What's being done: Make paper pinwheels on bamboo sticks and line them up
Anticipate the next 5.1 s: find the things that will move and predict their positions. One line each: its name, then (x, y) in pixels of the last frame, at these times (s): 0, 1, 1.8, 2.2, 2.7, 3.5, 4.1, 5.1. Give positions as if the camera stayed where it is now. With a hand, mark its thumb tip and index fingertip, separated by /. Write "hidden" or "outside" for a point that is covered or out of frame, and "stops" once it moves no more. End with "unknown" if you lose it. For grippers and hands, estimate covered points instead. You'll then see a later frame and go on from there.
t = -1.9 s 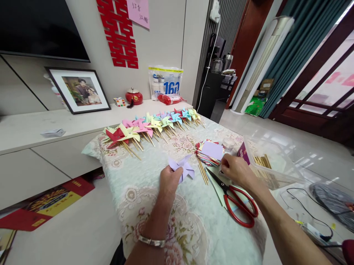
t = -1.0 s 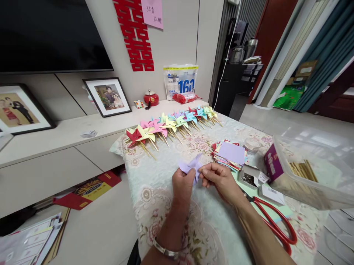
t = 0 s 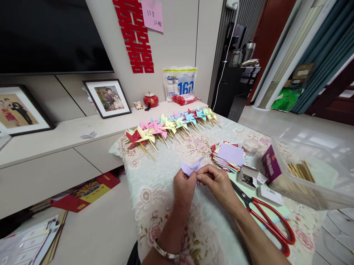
left hand: (195, 171)/(195, 171) (199, 171)/(197, 165) (201, 170)/(199, 165) (201, 171)/(199, 165) (201, 171)/(199, 165) (203, 172)/(201, 165) (202, 172)/(201, 166) (200, 172)/(199, 168)
right hand: (197, 176)/(198, 179) (199, 171)/(199, 175) (201, 170)/(201, 174) (202, 170)/(202, 175) (202, 171)/(203, 176) (203, 171)/(204, 176) (202, 171)/(204, 177) (201, 170)/(203, 170)

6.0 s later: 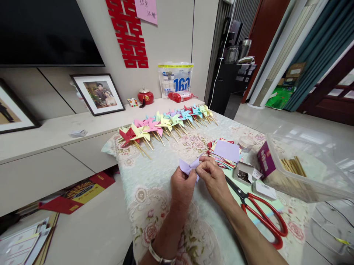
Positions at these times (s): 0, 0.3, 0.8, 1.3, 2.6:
right hand: (198, 169)/(198, 174) (198, 168)/(198, 174) (196, 169)/(197, 172) (196, 169)/(197, 163) (197, 168)/(199, 158)

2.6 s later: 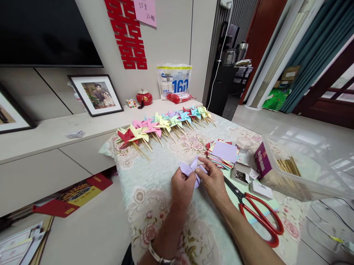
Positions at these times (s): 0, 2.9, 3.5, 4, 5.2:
purple paper pinwheel: (192, 170) (192, 168) (188, 166) (195, 170) (191, 196)
bamboo stick: hidden (295, 151) (192, 191) hidden (188, 173)
left hand: (196, 172)/(195, 168) (195, 168)/(192, 166) (191, 164)/(189, 164) (199, 172)/(198, 167) (162, 161)/(170, 163)
right hand: (196, 169)/(197, 159) (294, 155)/(303, 159) (186, 187)/(192, 187) (198, 172)/(200, 171) (194, 197)/(193, 194)

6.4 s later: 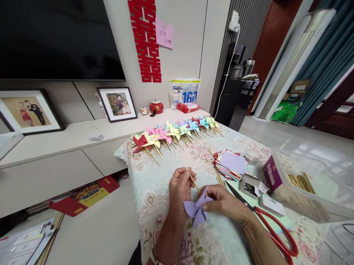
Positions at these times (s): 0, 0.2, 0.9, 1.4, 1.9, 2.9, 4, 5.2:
purple paper pinwheel: (198, 207) (199, 202) (197, 204) (199, 201) (199, 198) (204, 190) (217, 189) (216, 189)
bamboo stick: (195, 183) (196, 179) (188, 172) (189, 172) (192, 174) (195, 173) (211, 178) (211, 180)
left hand: (190, 170)/(188, 170) (200, 174)/(195, 172) (186, 169)/(182, 169) (187, 169)/(184, 170) (192, 170)/(188, 171) (199, 173)/(197, 169) (211, 181)/(212, 178) (207, 182)/(211, 181)
right hand: (201, 210)/(200, 206) (201, 205)/(201, 201) (201, 205)/(199, 201) (201, 204)/(200, 200) (202, 200)/(202, 198) (209, 191)/(208, 188) (217, 181)/(213, 185) (217, 181)/(214, 185)

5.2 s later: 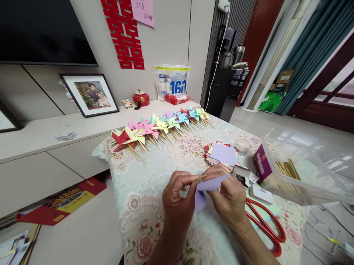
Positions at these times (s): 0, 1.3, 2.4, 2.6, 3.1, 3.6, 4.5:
purple paper pinwheel: (206, 188) (212, 187) (205, 178) (197, 178) (187, 174) (191, 184) (192, 219)
bamboo stick: (200, 178) (204, 181) hidden hidden hidden hidden (192, 209)
left hand: (196, 181)/(200, 179) (197, 185)/(205, 181) (203, 194)/(207, 180) (203, 183)/(201, 181) (192, 174)/(187, 167) (195, 183)/(191, 181) (192, 208)/(180, 206)
right hand: (207, 179)/(204, 185) (206, 181)/(205, 168) (207, 175)/(205, 176) (204, 177)/(202, 178) (219, 178)/(215, 168) (253, 224)/(246, 211) unknown

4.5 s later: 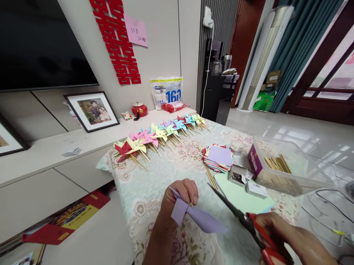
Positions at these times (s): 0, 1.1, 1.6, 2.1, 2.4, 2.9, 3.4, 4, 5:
purple paper pinwheel: (191, 212) (192, 220) (197, 217) (198, 208) (197, 201) (197, 194) (194, 187) (181, 175) (168, 195)
bamboo stick: (191, 204) (193, 208) (199, 205) (200, 199) (199, 193) hidden hidden (179, 192) (177, 195)
red-handled scissors: hidden hidden hidden (238, 220) (235, 215) (230, 211) (227, 212) (222, 218) (194, 203)
left hand: (190, 201)/(182, 204) (186, 208)/(186, 211) (202, 205)/(194, 210) (200, 199)/(193, 202) (198, 193)/(193, 196) (199, 194)/(192, 191) (199, 184)/(192, 184) (186, 176)/(182, 174) (169, 184)/(171, 189)

